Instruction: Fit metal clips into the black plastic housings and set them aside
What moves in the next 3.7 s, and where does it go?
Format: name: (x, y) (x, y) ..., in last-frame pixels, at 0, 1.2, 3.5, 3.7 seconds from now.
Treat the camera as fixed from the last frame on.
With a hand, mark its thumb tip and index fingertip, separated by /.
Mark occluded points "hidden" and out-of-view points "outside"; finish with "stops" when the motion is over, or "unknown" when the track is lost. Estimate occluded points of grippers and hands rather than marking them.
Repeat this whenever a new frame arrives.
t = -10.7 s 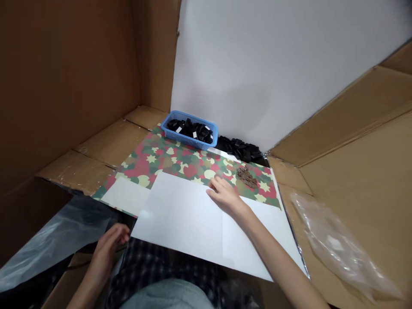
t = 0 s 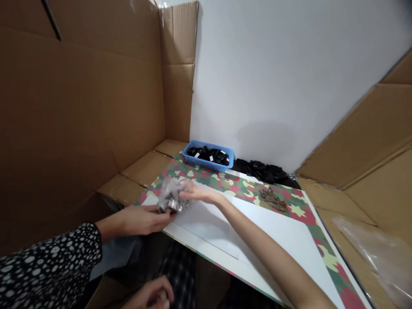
clear bag of metal clips: (174, 195) (223, 166) (265, 174) (263, 173)
left hand: (170, 229)/(170, 224) (214, 179)/(211, 172) (246, 163)/(247, 164) (244, 166)/(244, 167)
right hand: (180, 189)/(182, 181) (258, 144)/(247, 151) (285, 164)/(283, 168) (282, 162)/(283, 165)

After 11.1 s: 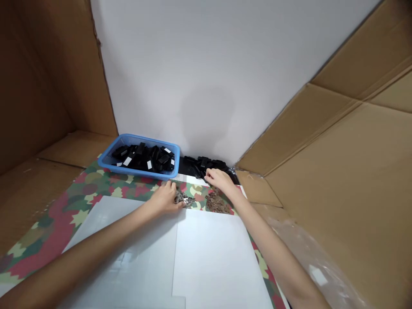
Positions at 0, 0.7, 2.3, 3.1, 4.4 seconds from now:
small metal clip: hidden hidden hidden (217, 186) (205, 193)
left hand: (185, 201)/(177, 191) (158, 243)/(154, 229) (167, 184)/(174, 192) (168, 184)/(179, 197) (167, 181)/(178, 188)
right hand: (209, 177)/(208, 179) (197, 245)/(198, 246) (219, 201)/(217, 198) (220, 184)/(217, 181) (207, 190)/(211, 197)

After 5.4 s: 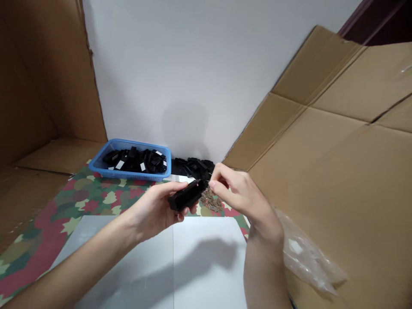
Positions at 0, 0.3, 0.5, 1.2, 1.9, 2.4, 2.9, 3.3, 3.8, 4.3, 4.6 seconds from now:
black plastic housing: (189, 195) (189, 199) (189, 196) (177, 201) (177, 201) (168, 189) (171, 191) (176, 181) (247, 153) (245, 154) (243, 154)
left hand: (189, 185)/(197, 193) (191, 187)/(201, 196) (190, 187)/(200, 198) (190, 202)/(179, 209) (192, 199)/(180, 209) (181, 186)/(174, 191) (184, 189)/(176, 192) (182, 164)/(185, 165) (175, 199)/(171, 200) (175, 195)/(172, 194) (179, 187)/(172, 192)
right hand: (211, 182)/(218, 191) (210, 185)/(217, 194) (208, 190)/(208, 185) (189, 204)/(192, 205) (189, 204)/(192, 202) (183, 199)/(189, 189) (192, 194)/(196, 198) (172, 196)/(172, 179) (240, 160)/(238, 155) (239, 164)/(241, 161) (236, 164)/(238, 161)

